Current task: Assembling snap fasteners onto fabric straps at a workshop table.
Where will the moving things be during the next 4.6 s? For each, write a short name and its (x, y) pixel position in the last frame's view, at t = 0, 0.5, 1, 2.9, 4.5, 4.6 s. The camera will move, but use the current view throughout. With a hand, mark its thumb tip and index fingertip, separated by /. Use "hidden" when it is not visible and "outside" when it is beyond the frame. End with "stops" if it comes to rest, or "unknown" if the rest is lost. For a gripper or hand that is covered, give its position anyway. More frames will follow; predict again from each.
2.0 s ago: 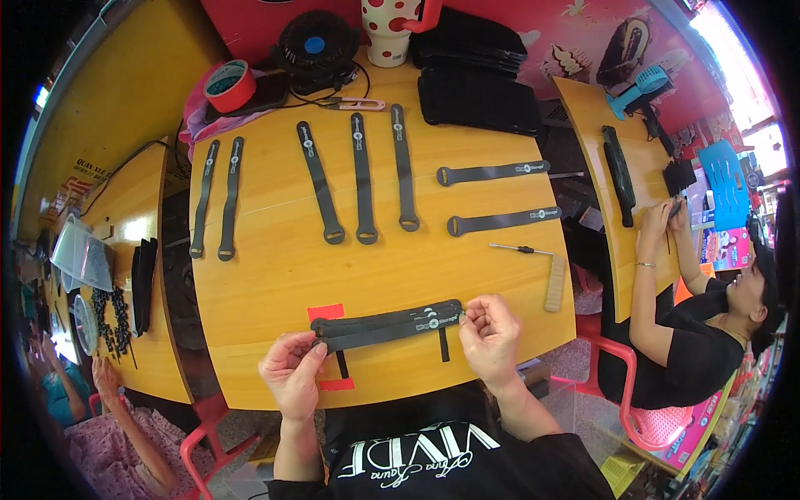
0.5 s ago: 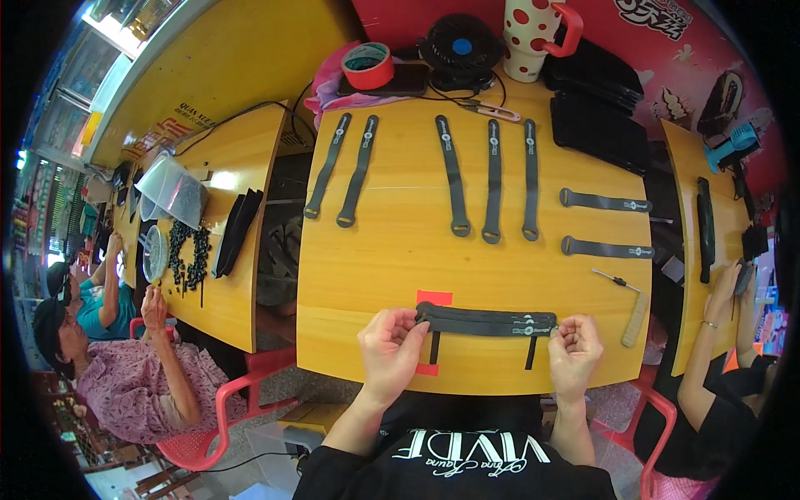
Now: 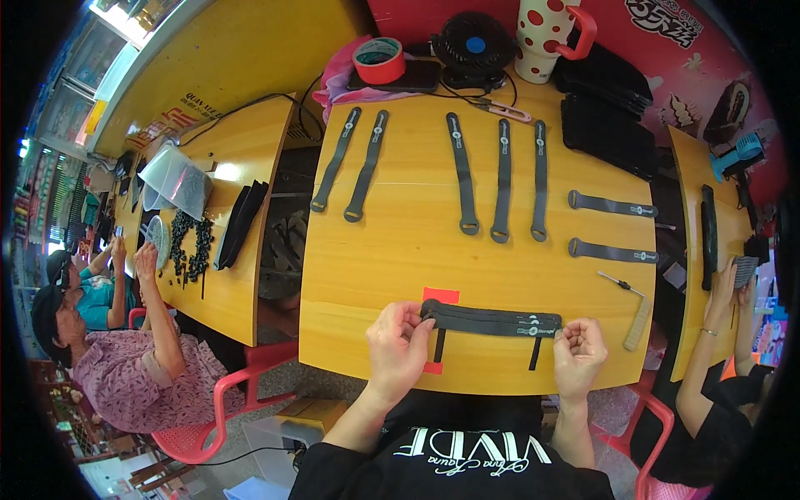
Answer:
left hand: (426, 320)/(419, 311) (422, 319)/(415, 311) (426, 328)/(424, 310) (506, 369)/(510, 338) (422, 357)/(413, 328) (426, 359)/(416, 329)

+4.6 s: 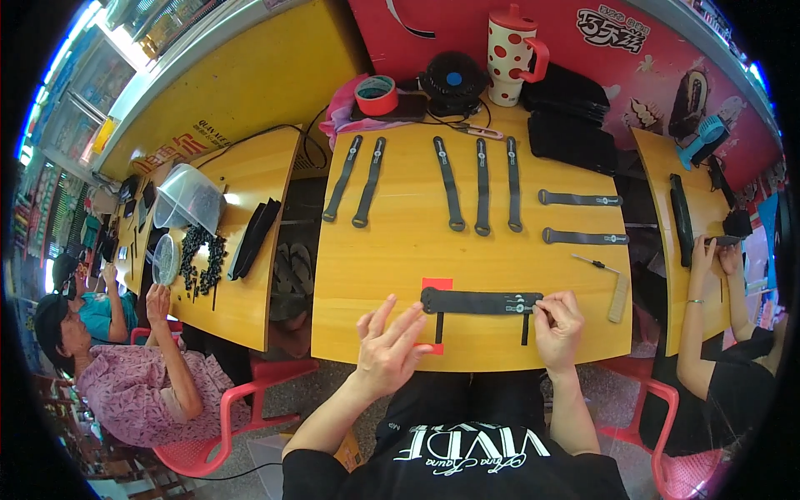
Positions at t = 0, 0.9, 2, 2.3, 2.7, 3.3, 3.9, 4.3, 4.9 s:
gray fabric strap with buckle and white logo: (481, 306) (464, 306) (486, 341) (475, 333) (432, 302) (441, 375) (484, 346) (487, 327) (485, 319)
left hand: (428, 344)/(418, 318) (516, 322)/(531, 299) (482, 340)/(531, 301) (460, 337)/(490, 327) (368, 289)/(371, 306) (453, 381)/(446, 375) (421, 341)/(425, 328) (423, 320)/(423, 314) (420, 314)/(418, 313)
right hand: (540, 307)/(540, 304) (541, 311)/(545, 304) (481, 365)/(490, 372) (482, 344)/(486, 348) (514, 301)/(520, 284) (485, 379)/(482, 382) (549, 341)/(547, 336) (551, 338)/(551, 331) (550, 325)/(556, 315)

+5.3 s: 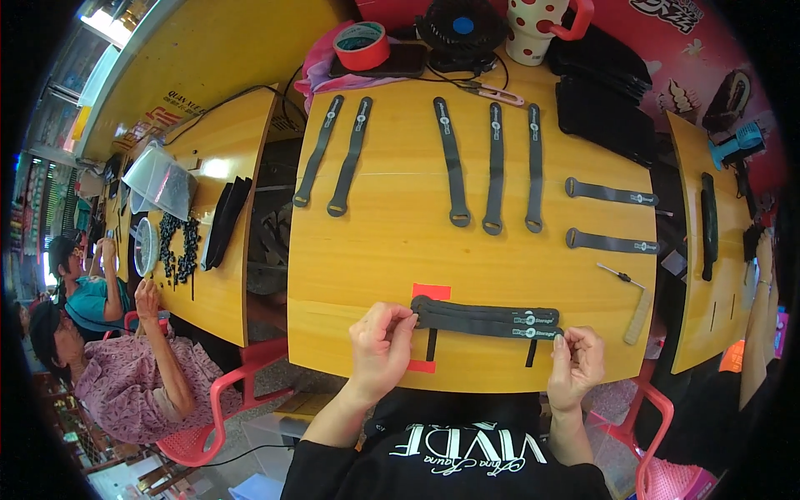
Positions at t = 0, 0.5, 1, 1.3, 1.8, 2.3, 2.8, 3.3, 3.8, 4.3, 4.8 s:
gray fabric strap with buckle and white logo: (485, 327) (486, 326) (486, 326) (483, 326) (482, 326) (481, 324) (481, 325) (481, 324) (483, 322) (484, 308) (483, 294)
left hand: (411, 318)/(408, 318) (412, 316)/(409, 316) (414, 315)/(411, 317) (411, 316)/(409, 319) (408, 314)/(405, 319) (404, 314)/(402, 319) (405, 315)/(402, 320) (403, 314)/(401, 319) (410, 314)/(408, 316) (403, 310)/(402, 306) (403, 300)/(395, 284)
right hand: (561, 339)/(570, 332) (562, 339)/(571, 332) (563, 338)/(572, 333) (555, 339)/(564, 334) (552, 334)/(566, 327) (549, 332)/(561, 332) (549, 332)/(561, 328) (549, 329)/(562, 326) (555, 329)/(556, 329) (556, 316)/(556, 321) (559, 310)/(558, 313)

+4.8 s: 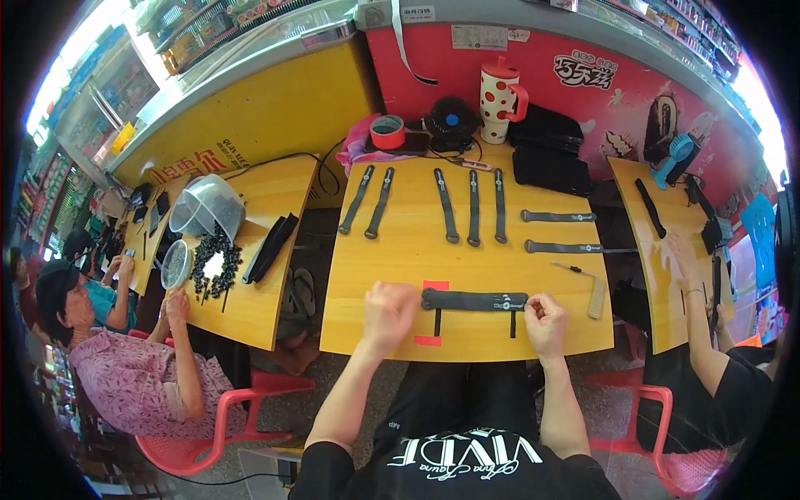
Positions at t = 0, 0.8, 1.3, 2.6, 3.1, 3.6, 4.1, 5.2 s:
gray fabric strap with buckle and white logo: (380, 204) (456, 255) (489, 347) (477, 317) stops
left hand: (416, 299)/(409, 290) (418, 310)/(415, 309) (431, 348)/(438, 345) (422, 313)/(421, 313) (422, 310)/(420, 313) (421, 312)/(416, 318) stops
right hand: (533, 305)/(532, 306) (466, 382)/(467, 334) (544, 351)/(545, 346) (533, 327)/(533, 317) (532, 327)/(533, 317) (530, 329)/(533, 318) (526, 322)/(535, 316) (523, 316)/(532, 312)

